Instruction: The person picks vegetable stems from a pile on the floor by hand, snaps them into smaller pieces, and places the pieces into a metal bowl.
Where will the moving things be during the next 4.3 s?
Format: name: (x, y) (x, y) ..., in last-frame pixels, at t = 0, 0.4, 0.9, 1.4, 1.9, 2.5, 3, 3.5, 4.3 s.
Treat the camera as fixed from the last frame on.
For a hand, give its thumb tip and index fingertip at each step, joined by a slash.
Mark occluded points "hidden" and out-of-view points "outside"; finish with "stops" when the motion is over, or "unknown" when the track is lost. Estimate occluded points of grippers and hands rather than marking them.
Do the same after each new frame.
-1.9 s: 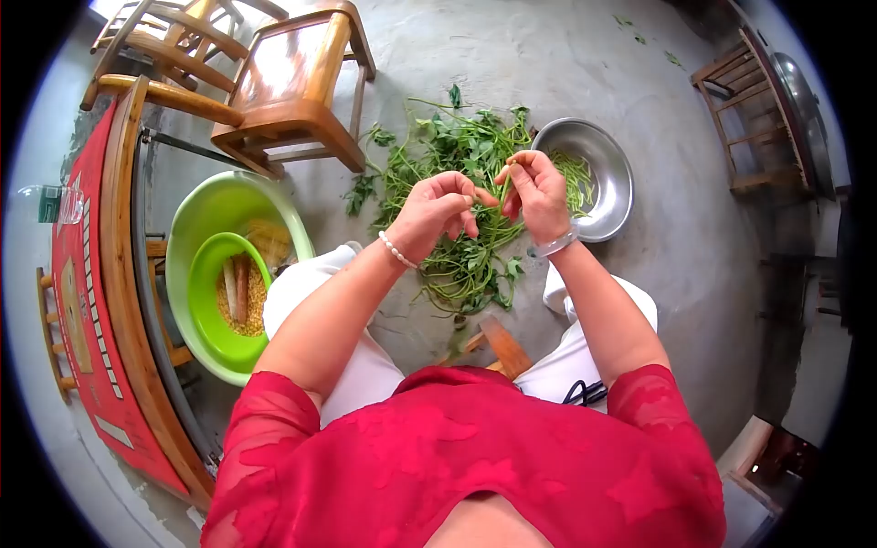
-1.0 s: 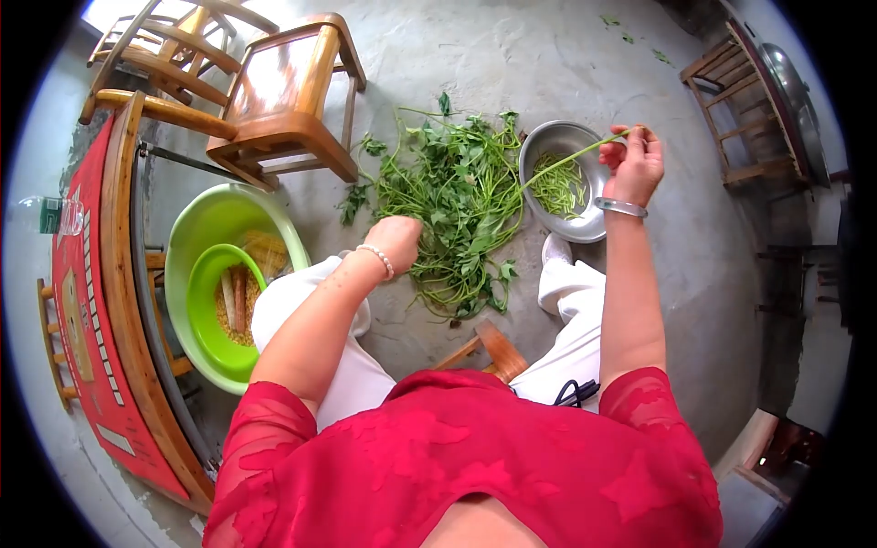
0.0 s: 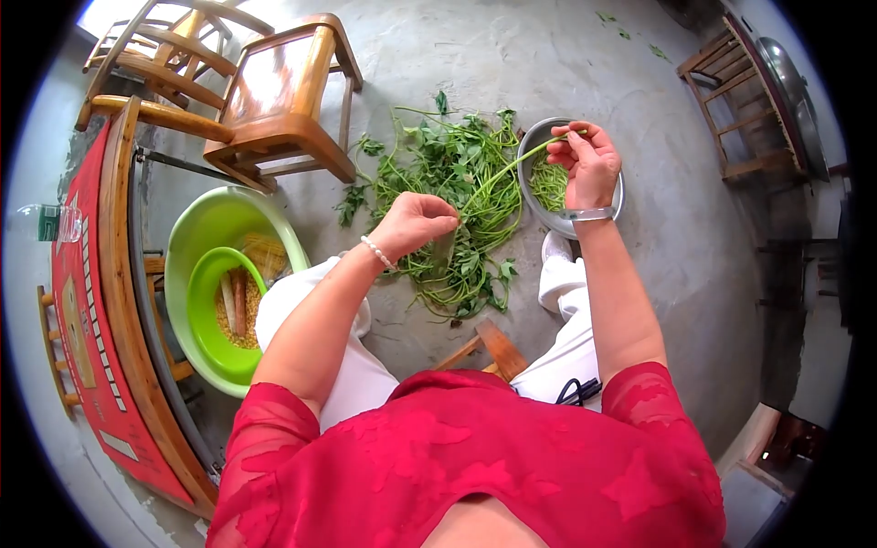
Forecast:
long green vegetable stem: (504, 170) (455, 220) (457, 232) (454, 228) (467, 208) (548, 160) (543, 166) (476, 201) (464, 213)
left hand: (452, 217)/(454, 221) (441, 227)/(442, 223) (446, 235)/(447, 231) (443, 228)/(441, 229) (445, 222)/(446, 225) (410, 235)/(405, 235) (414, 229)/(407, 228) (463, 214)/(461, 213) (447, 224)/(444, 220)
right hand: (572, 130)/(570, 123) (471, 221)/(468, 216) (464, 237)/(468, 235) (459, 231)/(459, 228) (487, 179)/(482, 181) (619, 127)/(615, 124) (605, 123)/(599, 120) (499, 160)/(496, 160) (479, 209)/(479, 203)

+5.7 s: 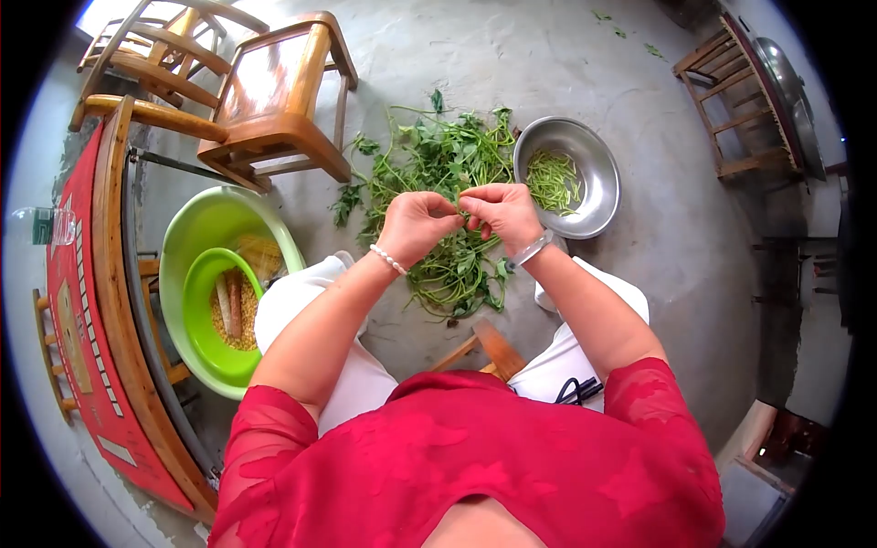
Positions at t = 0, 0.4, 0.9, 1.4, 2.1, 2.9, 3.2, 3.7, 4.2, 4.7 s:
long green vegetable stem: (460, 208) (463, 204) (456, 210) (458, 211) (495, 180) (466, 205) (464, 198) (472, 201) (467, 208) (463, 207)
short green stem piece: hidden hidden hidden hidden hidden hidden hidden (484, 196) (565, 143) hidden
left hand: (457, 218)/(450, 217) (454, 205)/(452, 190) (455, 199)/(452, 199) (446, 186)/(450, 191) (436, 203)/(435, 197) (442, 216)/(439, 209) (446, 218)/(443, 211) (457, 228)/(452, 221) (455, 227)/(448, 221) (458, 223)/(453, 212)
right hand: (464, 201)/(461, 198) (469, 206)/(469, 199) (457, 213)/(452, 211) (472, 193)/(469, 197) (527, 149)/(523, 153) (494, 202)/(493, 198) (486, 186)/(486, 188) (488, 180)/(485, 180) (583, 135)/(591, 122) (469, 198)/(466, 199)

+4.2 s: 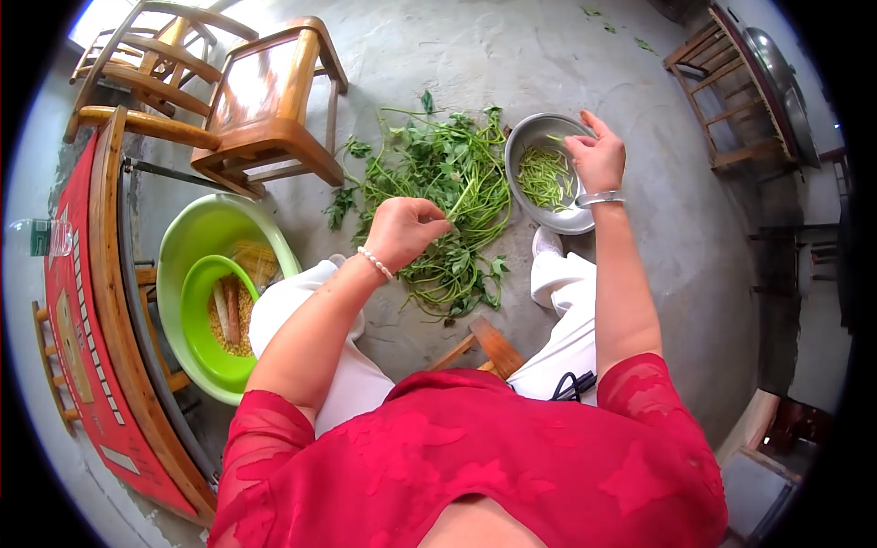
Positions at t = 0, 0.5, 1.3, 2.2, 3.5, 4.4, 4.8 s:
long green vegetable stem: (458, 207) (454, 205) (456, 205) (474, 176) (455, 199) (452, 188) (453, 204)
left hand: (445, 226)/(439, 220) (449, 221)/(444, 211) (437, 201)/(438, 199) (430, 189)/(435, 191) (450, 216)/(451, 223) (448, 203)/(447, 206) (452, 222)/(450, 215)
right hand: (571, 130)/(578, 116) (458, 196)/(456, 198) (465, 187)/(464, 191) (494, 163)/(488, 162) (463, 191)/(460, 194) (508, 162)/(507, 164) (457, 201)/(456, 199)

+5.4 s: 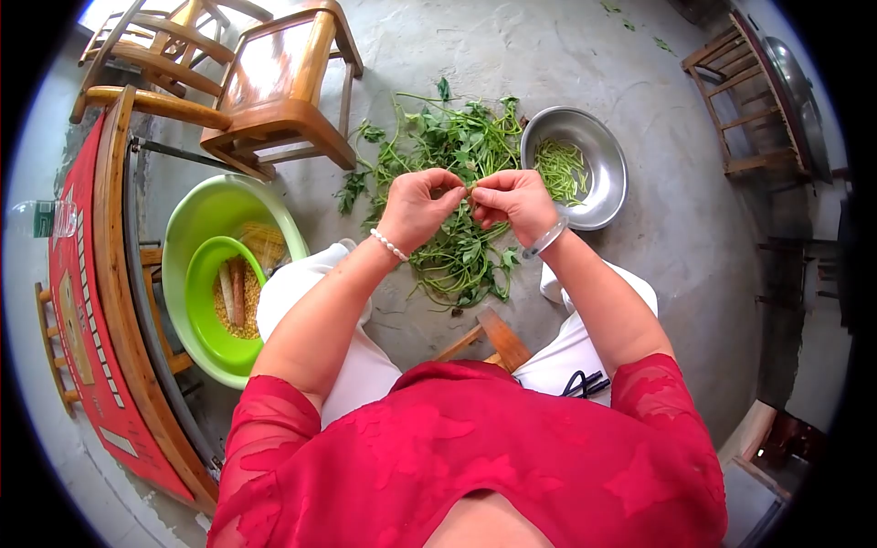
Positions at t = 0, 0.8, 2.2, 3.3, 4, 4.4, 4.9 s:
long green vegetable stem: hidden hidden hidden (447, 255) (450, 265) (455, 255) (464, 194)
leafy vine sprig: hidden hidden hidden (257, 319) (316, 477) hidden hidden
left hand: (460, 193)/(458, 187) (449, 188)/(446, 197) (405, 168)/(406, 173) (220, 255)/(231, 265) (308, 479)/(303, 474) (313, 357)/(284, 326) (418, 198)/(417, 201)
right hand: (476, 190)/(473, 191) (585, 137)/(588, 126) (458, 230)/(452, 209) (451, 231)/(447, 216) (446, 235)/(444, 231) (482, 209)/(474, 206) (520, 171)/(515, 172)

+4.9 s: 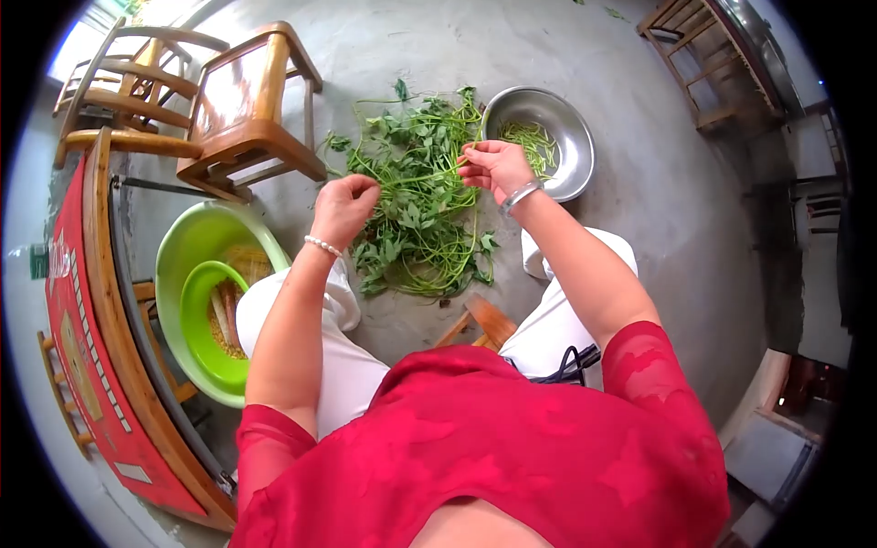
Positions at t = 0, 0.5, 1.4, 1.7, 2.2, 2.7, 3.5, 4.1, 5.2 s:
long green vegetable stem: (418, 178) (413, 192) (420, 200) (419, 202) (421, 204) (425, 194) (431, 150) (445, 160) (427, 187)
left hand: (375, 189)/(375, 192) (381, 198)/(378, 197) (410, 202)/(411, 201) (413, 204)/(411, 199) (412, 207)/(410, 205) (413, 199)/(412, 203) (342, 157)/(353, 154) (329, 144)/(326, 140) (414, 199)/(412, 194)
right hand: (469, 147)/(465, 149) (443, 186)/(446, 182) (428, 199)/(429, 197) (428, 204)/(428, 200) (428, 207)/(429, 203) (435, 178)/(431, 179) (499, 118)/(497, 114) (489, 126)/(490, 127) (439, 183)/(439, 181)

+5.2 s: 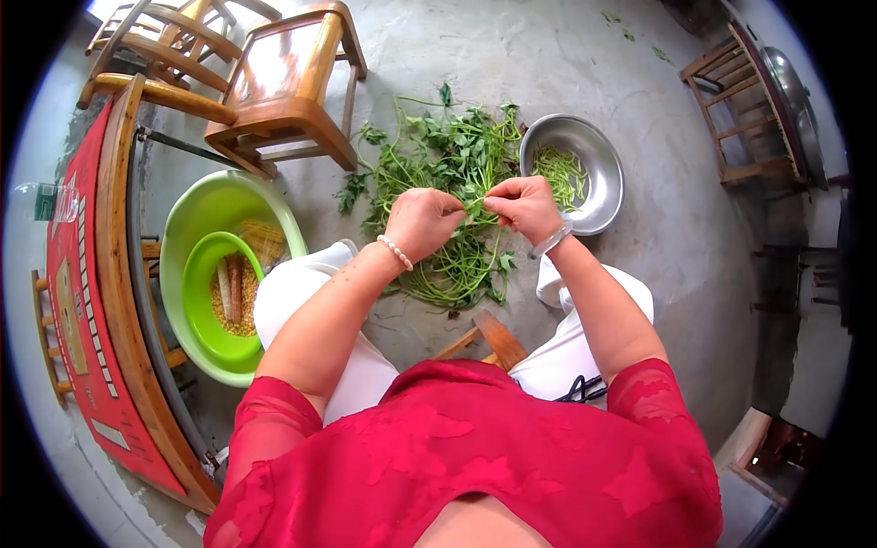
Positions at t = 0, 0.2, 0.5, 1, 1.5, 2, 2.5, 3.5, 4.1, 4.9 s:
long green vegetable stem: (474, 204) (482, 199) (494, 191) (480, 193) (474, 193) (472, 202) (481, 198) (483, 193) (481, 198) (476, 193)
left hand: (460, 214)/(458, 208) (468, 217)/(465, 211) (469, 219)/(465, 214) (466, 205)/(460, 205) (467, 198)/(464, 185) (465, 197)/(463, 197) (458, 176)/(459, 184) (460, 208)/(458, 205) (469, 211)/(466, 209) (465, 202)/(460, 202)
right hand: (486, 202)/(486, 200) (490, 191)/(489, 191) (525, 158)/(522, 159) (526, 168)/(525, 166) (484, 193)/(482, 196) (473, 205)/(471, 209) (495, 179)/(494, 185) (506, 182)/(504, 169) (490, 186)/(489, 188) (505, 176)/(503, 175)

